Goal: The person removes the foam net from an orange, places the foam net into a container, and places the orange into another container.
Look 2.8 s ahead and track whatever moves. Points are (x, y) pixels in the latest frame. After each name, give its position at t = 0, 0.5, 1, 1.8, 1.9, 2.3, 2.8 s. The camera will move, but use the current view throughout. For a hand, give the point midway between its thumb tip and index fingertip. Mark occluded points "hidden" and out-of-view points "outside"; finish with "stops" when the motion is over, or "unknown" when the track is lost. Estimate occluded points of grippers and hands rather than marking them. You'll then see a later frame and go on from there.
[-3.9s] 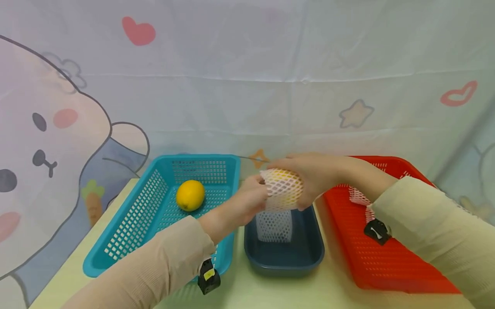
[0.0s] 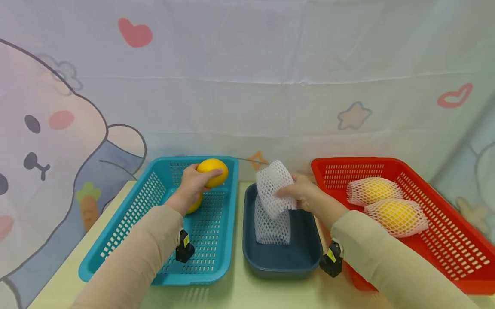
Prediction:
orange: (213, 173) (216, 179) (217, 184) (216, 191) (216, 192) (216, 194) (214, 198)
white foam net: (275, 189) (268, 205) (266, 207) (272, 206) (273, 205) stops
left hand: (214, 167) (216, 172) (216, 178) (218, 186) stops
right hand: (273, 184) (269, 199) (266, 205) (278, 198) (278, 197) (280, 196) (279, 187)

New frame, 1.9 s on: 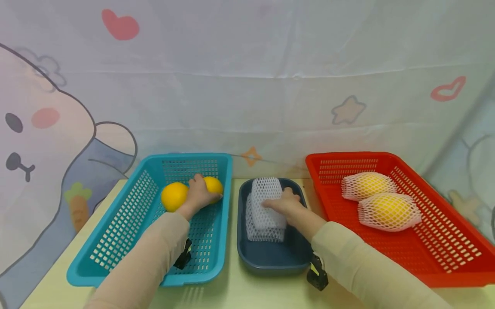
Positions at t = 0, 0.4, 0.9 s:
right hand: (273, 194) (275, 193) (274, 184)

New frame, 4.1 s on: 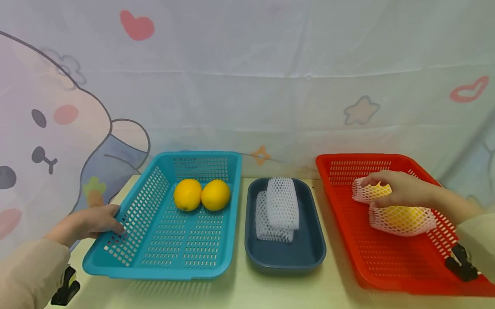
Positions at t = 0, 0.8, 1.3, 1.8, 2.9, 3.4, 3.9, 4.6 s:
white foam net: (402, 220) (402, 220) (402, 220) (395, 215) stops
right hand: (357, 194) (372, 204) (376, 209) (379, 214) stops

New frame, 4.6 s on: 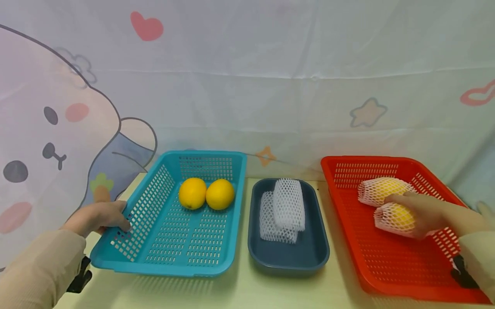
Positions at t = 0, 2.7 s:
orange: (405, 217) (347, 181)
white foam net: (400, 219) (342, 183)
right hand: (384, 218) (337, 183)

